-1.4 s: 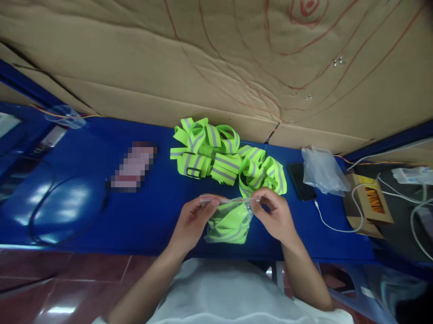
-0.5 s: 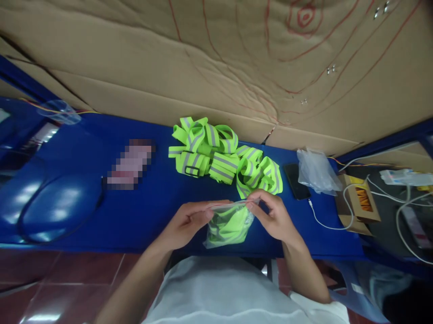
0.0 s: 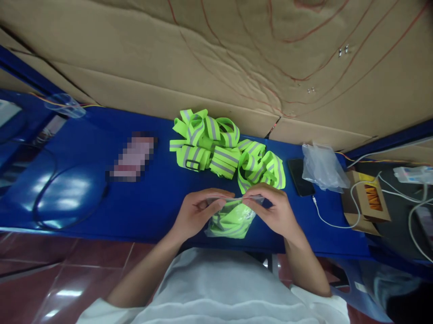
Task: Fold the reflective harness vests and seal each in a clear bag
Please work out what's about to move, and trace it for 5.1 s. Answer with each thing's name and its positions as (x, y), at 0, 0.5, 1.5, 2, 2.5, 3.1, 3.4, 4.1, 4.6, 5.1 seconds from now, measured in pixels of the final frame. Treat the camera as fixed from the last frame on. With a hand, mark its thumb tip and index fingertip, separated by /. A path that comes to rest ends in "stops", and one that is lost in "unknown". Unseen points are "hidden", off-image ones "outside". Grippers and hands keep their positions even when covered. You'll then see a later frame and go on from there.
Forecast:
clear zip bag with folded neon vest: (230, 219) (228, 214) (224, 223) (222, 220) (227, 230) (227, 233) (223, 228) (291, 178) (324, 153) (319, 161)
neon reflective harness vest with black buckle: (260, 167) (260, 167) (260, 167) (260, 167) (251, 168) (258, 166) (258, 166) (258, 166) (264, 170) (239, 198)
left hand: (227, 199)/(233, 199) (217, 190)/(231, 194) (227, 206)/(225, 209) (204, 200)/(210, 200) (217, 205)/(221, 208) (223, 203)/(229, 207) (220, 197)/(231, 195) (204, 184)/(206, 179) (243, 195)/(253, 184) (204, 204)/(212, 200)
right hand: (245, 201)/(245, 201) (251, 198)/(249, 197) (241, 205)/(240, 206) (276, 146)/(270, 141) (257, 143)/(266, 136) (253, 184)/(250, 170) (246, 220)/(241, 207) unknown

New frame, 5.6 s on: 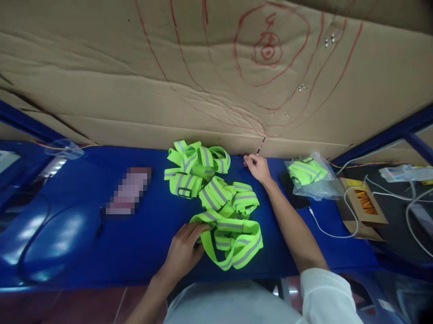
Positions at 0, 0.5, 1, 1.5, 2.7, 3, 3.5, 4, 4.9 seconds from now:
neon reflective harness vest with black buckle: (231, 229) (231, 228) (237, 225) (248, 216) (238, 147) (239, 136) (267, 195) (255, 200) (267, 198)
left hand: (197, 238)/(210, 228) (197, 238)/(211, 229) (215, 220)/(225, 198) (234, 207)/(241, 189) (233, 84)/(228, 101) (234, 83)/(219, 91) (263, 192)/(258, 187) (245, 230)/(243, 185) unknown
right hand: (243, 154)/(245, 165) (241, 165)/(240, 172) (249, 199)/(247, 182) (266, 184)/(263, 175) (256, 189)/(256, 187) (274, 180)/(274, 176) (250, 215)/(265, 175) (261, 197)/(257, 192) (326, 176)/(322, 167)

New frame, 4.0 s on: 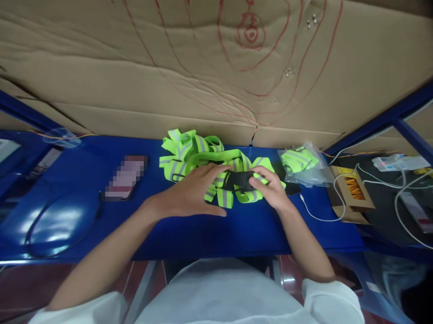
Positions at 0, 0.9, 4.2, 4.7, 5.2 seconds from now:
neon reflective harness vest with black buckle: (240, 180) (239, 169) (228, 199) (221, 191) (212, 182)
right hand: (247, 179)/(245, 176) (282, 136)/(285, 132) (310, 157)/(306, 135) unknown

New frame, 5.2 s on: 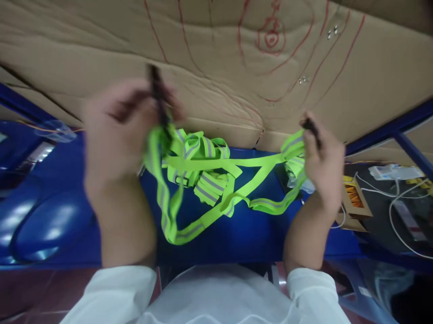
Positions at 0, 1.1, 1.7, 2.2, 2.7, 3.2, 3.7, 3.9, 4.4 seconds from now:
neon reflective harness vest with black buckle: (227, 189) (214, 188) (207, 205) (222, 205) (223, 195) (213, 199) (213, 198) (214, 196) (214, 193)
left hand: (172, 117)/(184, 91) (227, 151)/(232, 137) (233, 178)/(240, 144) (235, 193)/(239, 130) (234, 166)/(231, 131) (232, 156)/(229, 150) (234, 155)/(233, 133) stops
right hand: (307, 132)/(303, 114) (229, 160)/(227, 120) (235, 205)/(238, 127) (259, 144)/(254, 111) (231, 181)/(240, 119) (243, 156)/(244, 149) (236, 158)/(216, 150) (236, 151)/(220, 148) (225, 158)/(213, 145)

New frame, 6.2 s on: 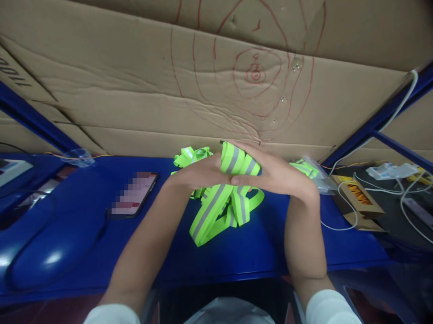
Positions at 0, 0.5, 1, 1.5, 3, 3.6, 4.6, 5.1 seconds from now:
neon reflective harness vest with black buckle: (230, 189) (234, 185) (229, 178) (225, 179) (238, 169) (225, 184) (235, 184) (236, 178)
left hand: (247, 184)/(251, 171) (251, 170)/(257, 165) (249, 183)/(254, 175) (242, 182)/(248, 172) (251, 185)/(255, 181) (246, 186)/(249, 179) (248, 183)/(256, 175) (247, 186)/(250, 171)
right hand: (232, 182)/(225, 141) (238, 154)/(234, 141) (243, 137)/(246, 131) (239, 135)/(236, 132) (249, 138)/(250, 137) (232, 152)/(227, 144) (230, 160)/(233, 137) (233, 149)/(238, 141)

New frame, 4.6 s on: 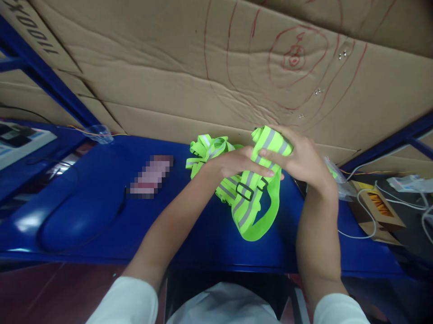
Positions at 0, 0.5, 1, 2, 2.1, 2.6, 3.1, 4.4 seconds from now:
neon reflective harness vest with black buckle: (260, 178) (261, 172) (260, 165) (278, 156) (280, 157) (271, 151) (268, 142) (261, 137)
left hand: (276, 179)/(282, 172) (273, 182)/(274, 166) (270, 180)/(272, 166) (294, 171)/(295, 170) (292, 177)/(292, 172) (280, 176)/(275, 170) (278, 167)/(271, 163) (265, 160)/(259, 114)
right hand: (258, 153)/(262, 128) (264, 141)/(266, 134) (274, 131)/(268, 140) (287, 118)/(288, 119) (294, 117)/(291, 119) (278, 126)/(269, 128) (258, 152)/(263, 127) (274, 116)/(263, 120)

